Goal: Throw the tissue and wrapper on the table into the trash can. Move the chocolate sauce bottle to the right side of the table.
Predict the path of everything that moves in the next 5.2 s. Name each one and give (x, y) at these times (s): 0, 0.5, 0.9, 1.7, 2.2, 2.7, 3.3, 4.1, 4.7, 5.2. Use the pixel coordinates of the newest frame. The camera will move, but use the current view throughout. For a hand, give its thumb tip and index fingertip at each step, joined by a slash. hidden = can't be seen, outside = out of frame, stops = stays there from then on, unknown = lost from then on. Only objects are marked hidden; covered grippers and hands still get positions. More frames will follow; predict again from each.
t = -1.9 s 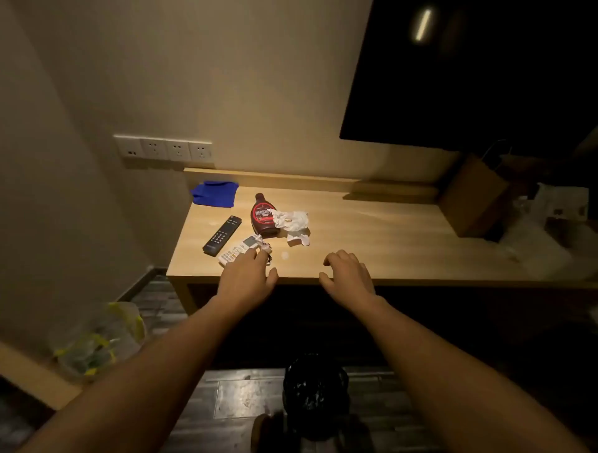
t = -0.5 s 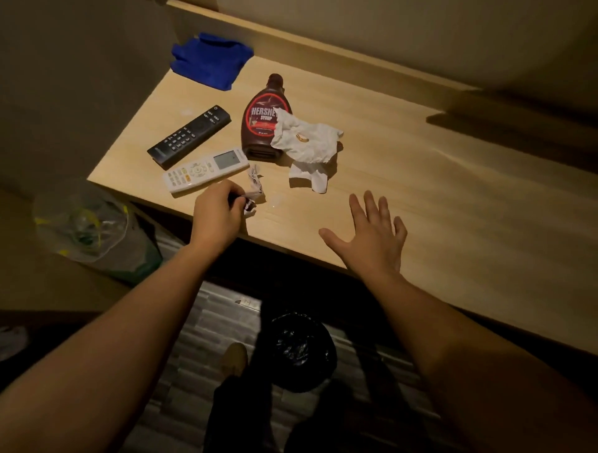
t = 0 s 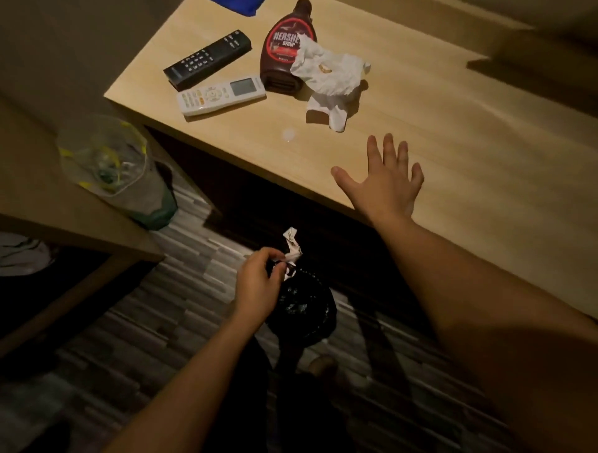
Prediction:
crumpled white tissue: (329, 77) (329, 77) (329, 77) (345, 77) (342, 79) (310, 232) (295, 292) hidden hidden hidden
left hand: (281, 263)/(283, 259) (286, 264)/(280, 256) (312, 122)/(301, 117) (341, 76)/(334, 71) (333, 95)/(330, 91) (307, 254)/(303, 249) (304, 319)/(301, 314) (295, 183)/(274, 145) outside (271, 12)/(255, 5)
right hand: (338, 165)/(376, 137) (338, 164)/(375, 136) (339, 162)/(376, 135) (339, 161)/(376, 133) (339, 161)/(376, 134) (337, 166)/(376, 139) (338, 166)/(375, 135) (338, 170)/(369, 122) (358, 29)/outside outside

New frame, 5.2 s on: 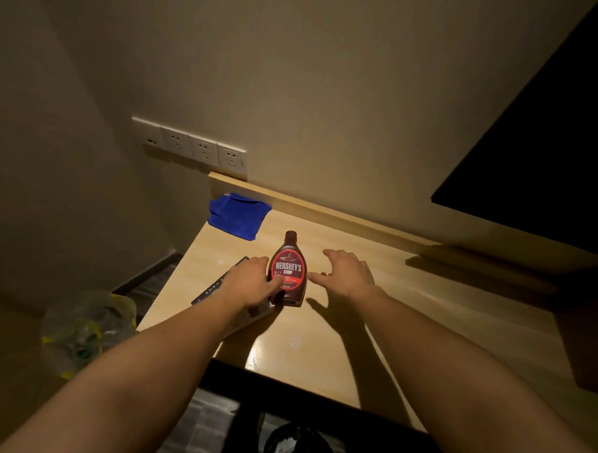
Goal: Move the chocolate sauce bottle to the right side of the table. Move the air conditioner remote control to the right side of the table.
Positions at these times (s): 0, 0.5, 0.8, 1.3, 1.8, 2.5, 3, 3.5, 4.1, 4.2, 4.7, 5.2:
Hershey's chocolate syrup bottle: (288, 271) (288, 269) (289, 269) (317, 260) (435, 277) (474, 284) stops
white air conditioner remote: (254, 315) (254, 315) (254, 315) (254, 315) (254, 315) (254, 315) (254, 315) (254, 315) (246, 318) (243, 317) (243, 316) (318, 319)
left hand: (284, 277)/(267, 261) (283, 275)/(265, 277) (287, 278)/(270, 276) (315, 269)/(302, 263) (426, 286)/(411, 273) (462, 291)/(456, 271) (456, 286)/(448, 267) (383, 301)/(363, 285) (255, 330)/(236, 312) (244, 334)/(229, 316) (238, 331)/(228, 318) (322, 341)/(302, 328)
right hand: (306, 273)/(325, 250) (291, 254)/(307, 258) (289, 257)/(304, 263) (324, 251)/(334, 256) (448, 274)/(455, 273) (482, 291)/(497, 285) (475, 288)/(492, 282) (413, 331)/(427, 302) (326, 354)/(341, 305) (317, 355)/(333, 305) (311, 359)/(329, 308) (393, 377)/(414, 329)

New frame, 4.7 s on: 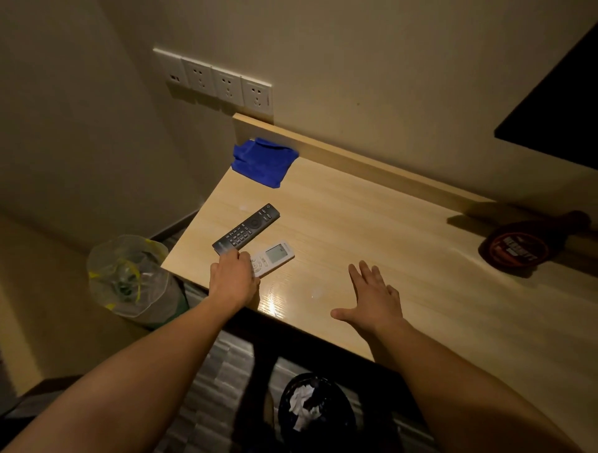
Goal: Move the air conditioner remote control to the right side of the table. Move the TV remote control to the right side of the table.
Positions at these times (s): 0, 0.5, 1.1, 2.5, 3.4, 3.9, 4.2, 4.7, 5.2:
white air conditioner remote: (263, 262) (339, 270) (468, 298) (497, 304) stops
black TV remote: (246, 230) (246, 230) (246, 230) (246, 230) (248, 230) (328, 249) (413, 280) (464, 290) (475, 290)
left hand: (258, 276)/(248, 263) (343, 293)/(323, 278) (484, 323)/(454, 306) (341, 279)/(320, 266) (240, 249)/(230, 235) (333, 278)/(313, 268) (421, 310)/(397, 298) (469, 317)/(443, 298) (478, 316)/(451, 295)
right hand: (331, 311)/(353, 262) (419, 337)/(449, 290) (501, 367)/(538, 325) (381, 324)/(408, 278) (337, 308)/(367, 268) (361, 316)/(397, 278) (459, 341)/(514, 320) (481, 361)/(529, 326) (482, 360)/(531, 326)

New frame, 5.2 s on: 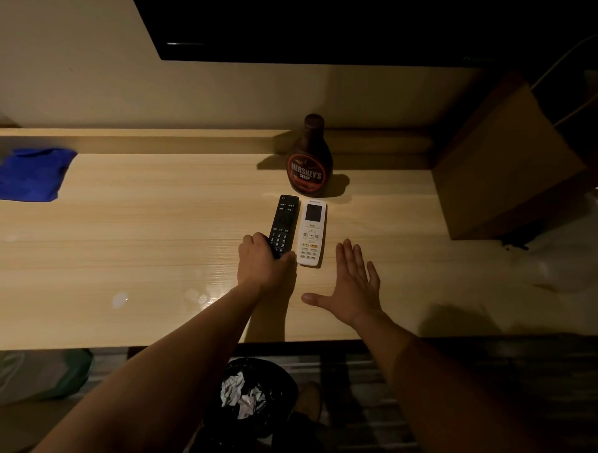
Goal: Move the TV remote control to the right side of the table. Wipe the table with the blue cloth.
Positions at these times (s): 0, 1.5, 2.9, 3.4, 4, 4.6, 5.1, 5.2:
blue cloth: (34, 174) (27, 173) (3, 270) outside outside (66, 180) (87, 175) (87, 176)
left hand: (292, 252)/(267, 241) (7, 186)/outside (5, 271)/(1, 242) outside outside (18, 219)/(7, 195) (19, 226)/(7, 202) (20, 226)/(8, 202)
right hand: (303, 294)/(343, 241) (66, 229)/(106, 187) (63, 234)/(105, 190) (66, 236)/(105, 191) (65, 230)/(106, 187) (73, 230)/(113, 186) (42, 177)/(66, 159) (42, 185)/(66, 160)

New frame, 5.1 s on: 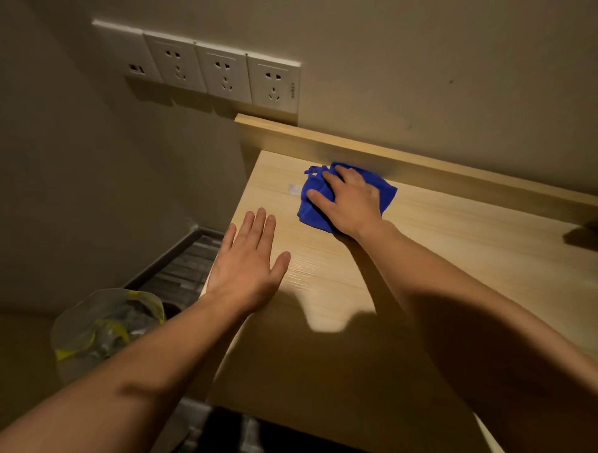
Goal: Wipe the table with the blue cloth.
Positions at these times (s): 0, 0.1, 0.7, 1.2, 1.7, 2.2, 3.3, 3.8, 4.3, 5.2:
blue cloth: (347, 196) (346, 198) (345, 264) (328, 342) (326, 399) (435, 315) (422, 251) (420, 335) (420, 403) (521, 324)
left hand: (285, 248)/(269, 211) (286, 248)/(269, 212) (281, 247)/(269, 216) (284, 249)/(269, 216) (283, 284)/(276, 251) (346, 309)/(325, 266) (348, 308)/(326, 265) (347, 310)/(325, 266) (348, 311)/(325, 266) (429, 340)/(404, 291)
right hand: (311, 191)/(325, 171) (306, 200)/(325, 172) (298, 277)/(319, 233) (278, 366)/(301, 305) (293, 425)/(294, 371) (439, 281)/(424, 304) (382, 270)/(395, 224) (376, 363)/(389, 300) (383, 438)/(387, 368) (523, 331)/(510, 302)

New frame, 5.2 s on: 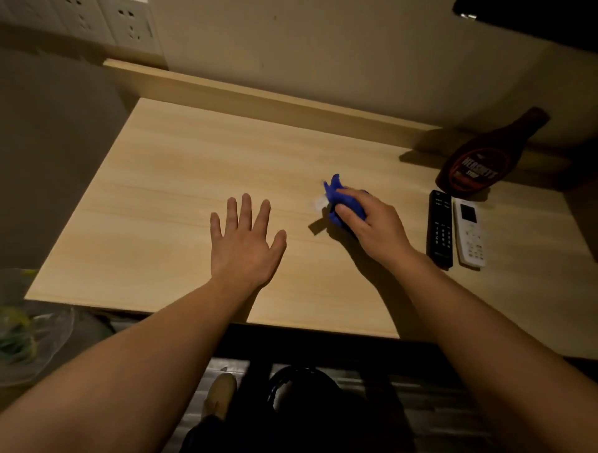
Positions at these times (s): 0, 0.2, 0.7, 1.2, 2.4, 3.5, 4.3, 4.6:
blue cloth: (345, 205) (344, 172) (352, 161) (355, 203) (383, 289) (393, 179) (394, 272) (394, 304)
left hand: (281, 229)/(264, 198) (281, 229)/(263, 197) (282, 229)/(264, 196) (281, 230)/(264, 198) (337, 237)/(325, 206) (341, 245)/(328, 211) (343, 247)/(328, 215) (341, 249)/(324, 216)
right hand: (340, 206)/(336, 190) (336, 170)/(336, 156) (326, 171)/(338, 145) (329, 218)/(343, 184) (383, 281)/(375, 263) (369, 183)/(389, 164) (370, 280)/(386, 248) (380, 318)/(383, 290)

